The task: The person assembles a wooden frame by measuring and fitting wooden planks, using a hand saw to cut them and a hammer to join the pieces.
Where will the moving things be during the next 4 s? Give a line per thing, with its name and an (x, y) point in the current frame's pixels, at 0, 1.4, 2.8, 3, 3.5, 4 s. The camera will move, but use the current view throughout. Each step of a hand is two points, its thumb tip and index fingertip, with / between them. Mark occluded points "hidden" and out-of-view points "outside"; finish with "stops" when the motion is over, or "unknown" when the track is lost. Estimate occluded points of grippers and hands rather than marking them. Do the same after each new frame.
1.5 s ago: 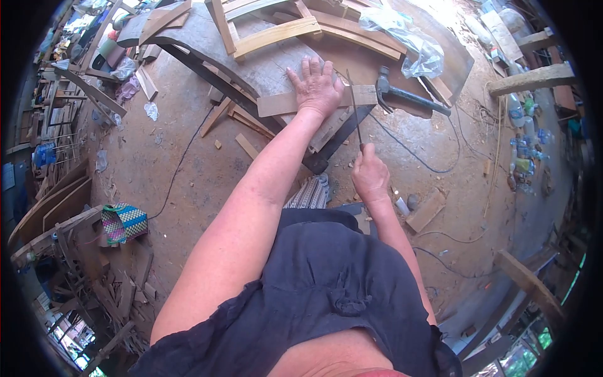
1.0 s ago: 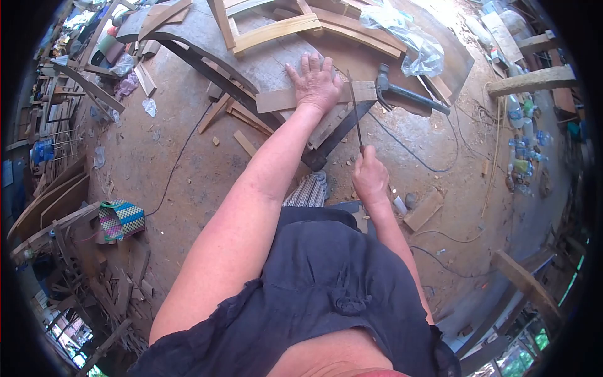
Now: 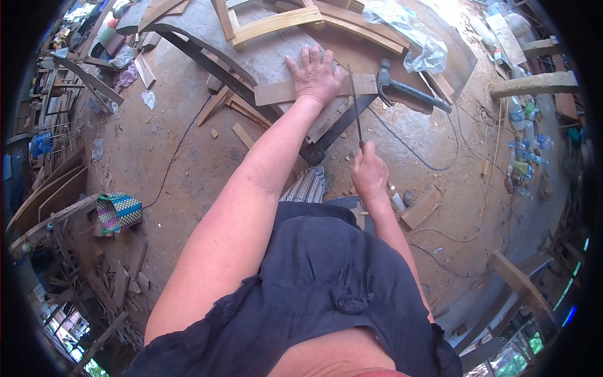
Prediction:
hand saw with thin dark blade: (357, 110) (354, 92) hidden (354, 96) stops
right hand: (359, 148)/(364, 145) (358, 130)/(363, 129) unknown

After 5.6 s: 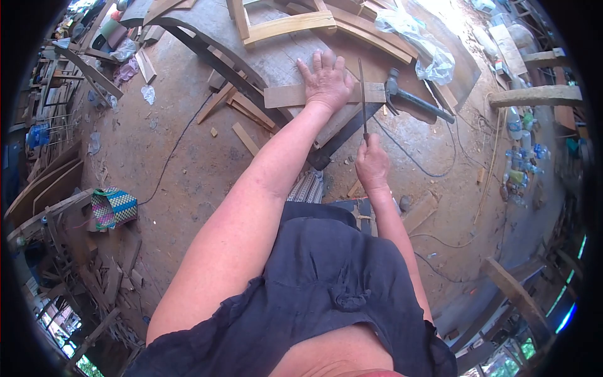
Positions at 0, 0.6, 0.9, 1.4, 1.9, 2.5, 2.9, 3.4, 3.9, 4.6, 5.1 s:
hand saw with thin dark blade: (364, 103) (364, 92) (364, 92) (364, 92) (365, 96) (369, 89) (364, 90) (363, 96) (362, 96) (365, 108) (364, 103)
right hand: (364, 142)/(367, 138) (365, 132)/(370, 128) (366, 132)/(370, 130) (365, 132)/(370, 131) (366, 132)/(371, 129) (368, 128)/(373, 127) (366, 129)/(370, 127) (365, 135)/(370, 134) (366, 136)/(371, 135) (369, 148)/(373, 145) (367, 141)/(371, 141)

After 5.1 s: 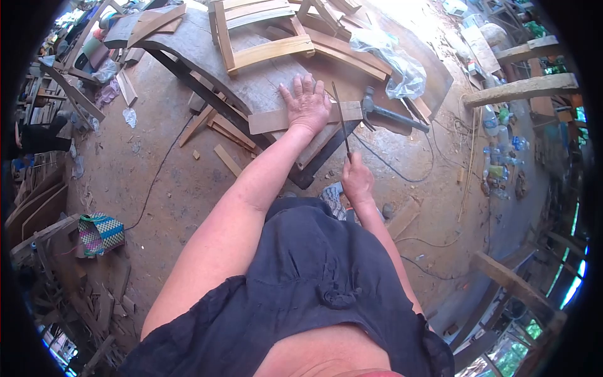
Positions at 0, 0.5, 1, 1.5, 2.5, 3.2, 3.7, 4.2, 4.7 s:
hand saw with thin dark blade: (342, 123) (341, 118) (341, 115) (339, 111) (341, 116) (341, 119) (339, 111) stops
right hand: (347, 160)/(351, 159) (345, 157)/(349, 156) (345, 152)/(349, 150) (345, 148)/(348, 147) (345, 152)/(349, 152) (347, 156)/(351, 155) (347, 146)/(350, 147) stops

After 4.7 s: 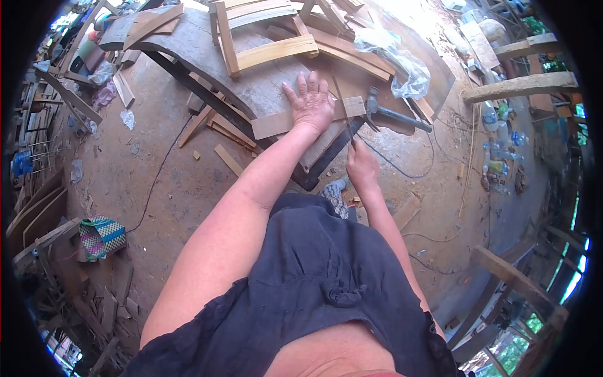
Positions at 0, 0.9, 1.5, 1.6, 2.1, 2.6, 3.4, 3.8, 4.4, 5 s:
hand saw with thin dark blade: (345, 114) (347, 117) (353, 139) (352, 127) (373, 149) (346, 106) (344, 111) (344, 112) (352, 128) (347, 109)
right hand: (352, 150)/(356, 150) (355, 155)/(358, 154) (360, 171)/(362, 169) (360, 165)/(363, 164) (371, 188)/(372, 188) (354, 140)/(357, 141) (353, 142)/(357, 143) (354, 144)/(358, 144) (360, 163)/(365, 164) (358, 143)/(360, 141)

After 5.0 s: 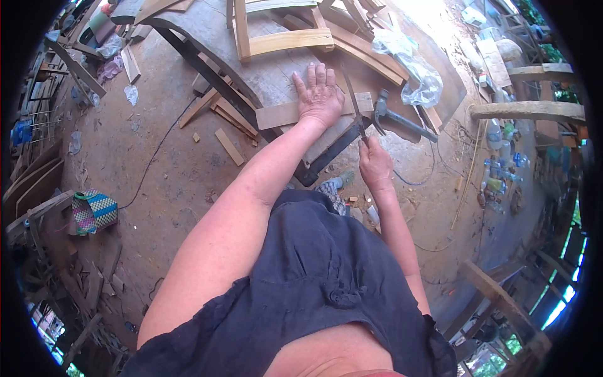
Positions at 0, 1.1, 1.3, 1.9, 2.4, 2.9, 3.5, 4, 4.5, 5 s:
hand saw with thin dark blade: (356, 108) (358, 124) (353, 113) (354, 113) (360, 128) (361, 129) (360, 131) (354, 114) (352, 108) (353, 109)
right hand: (363, 144)/(365, 143) (363, 159)/(366, 159) (361, 150)/(364, 151) (361, 150)/(365, 151) (365, 164)/(369, 166) (367, 165)/(371, 165) (364, 169)/(369, 170) (359, 150)/(363, 152) stops

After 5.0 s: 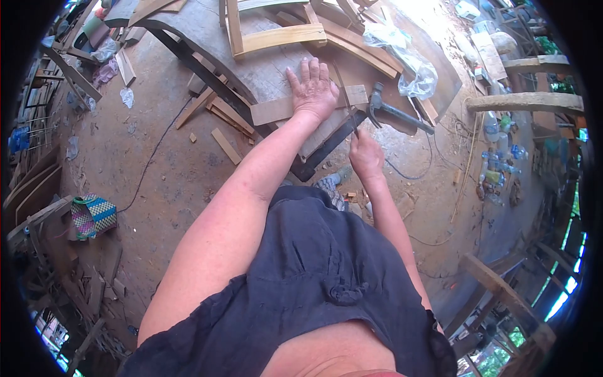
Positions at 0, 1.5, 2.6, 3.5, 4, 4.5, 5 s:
right hand: (355, 139)/(359, 141) (350, 131)/(355, 132) stops

